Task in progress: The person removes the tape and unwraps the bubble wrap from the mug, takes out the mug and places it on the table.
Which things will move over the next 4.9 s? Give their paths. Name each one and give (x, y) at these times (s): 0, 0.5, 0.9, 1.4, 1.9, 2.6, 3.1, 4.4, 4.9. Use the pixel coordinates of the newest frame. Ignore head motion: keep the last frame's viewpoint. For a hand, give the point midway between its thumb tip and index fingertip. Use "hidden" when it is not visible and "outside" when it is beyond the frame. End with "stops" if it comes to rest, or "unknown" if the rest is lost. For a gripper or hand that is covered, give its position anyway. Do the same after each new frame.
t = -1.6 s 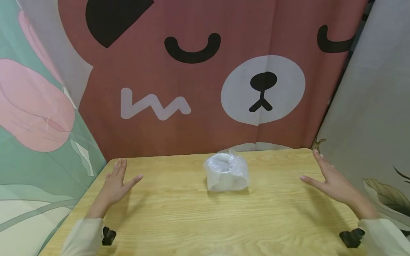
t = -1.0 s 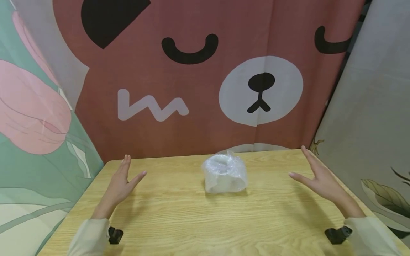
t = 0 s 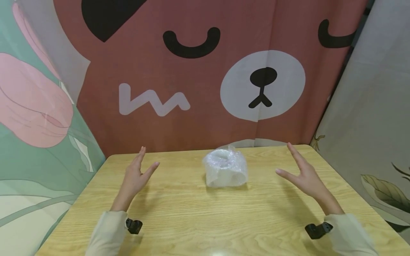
left hand: (153, 155) (158, 153) (167, 154) (175, 155) (181, 157) (191, 158) (198, 158) (217, 161) (223, 162)
right hand: (285, 157) (275, 156) (268, 156) (260, 159) (254, 161) (247, 162) (242, 163) (233, 164) (232, 164)

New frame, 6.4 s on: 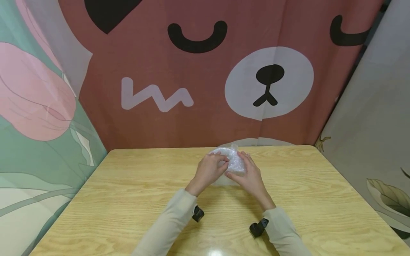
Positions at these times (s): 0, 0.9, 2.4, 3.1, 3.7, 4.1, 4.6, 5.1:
left hand: (231, 162) (230, 160) (228, 156) (223, 155) (223, 159) (222, 160) (223, 162) (223, 164)

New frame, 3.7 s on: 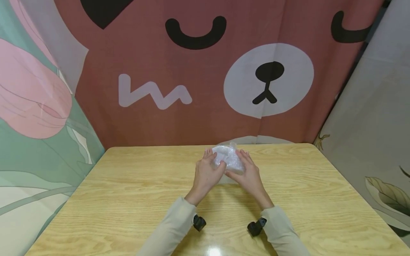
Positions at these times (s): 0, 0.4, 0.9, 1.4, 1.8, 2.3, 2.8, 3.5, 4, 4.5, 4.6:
left hand: (221, 157) (221, 159) (222, 160) (222, 163) (220, 163) (218, 161) (216, 161) (212, 160) stops

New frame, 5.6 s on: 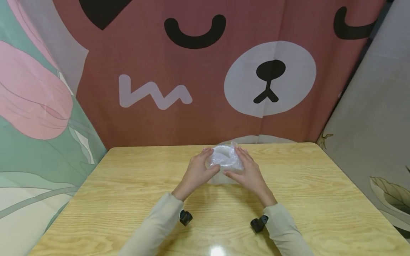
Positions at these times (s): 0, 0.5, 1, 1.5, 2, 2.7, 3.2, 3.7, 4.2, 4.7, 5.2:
left hand: (218, 158) (218, 159) (220, 157) (219, 155) (217, 154) (212, 152) (210, 153) (216, 154) (218, 156) (216, 152) (213, 148)

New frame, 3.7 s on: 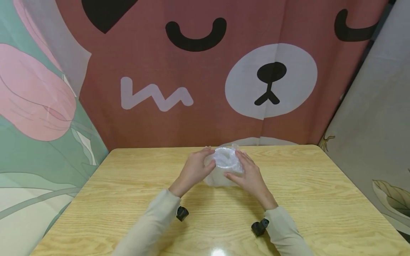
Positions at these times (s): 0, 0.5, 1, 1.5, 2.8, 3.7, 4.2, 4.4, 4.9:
left hand: (216, 156) (219, 157) (217, 153) (213, 150) (202, 148) (209, 153) (206, 150) (205, 150) (201, 151)

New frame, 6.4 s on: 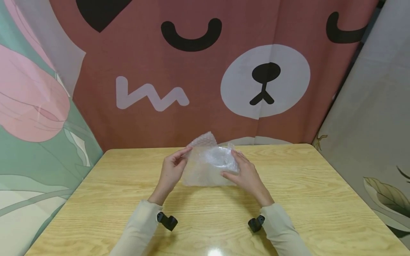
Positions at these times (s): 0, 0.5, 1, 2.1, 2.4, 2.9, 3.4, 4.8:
left hand: (190, 153) (186, 154) (181, 153) (189, 156) (181, 169) (173, 177) (166, 177) (179, 166)

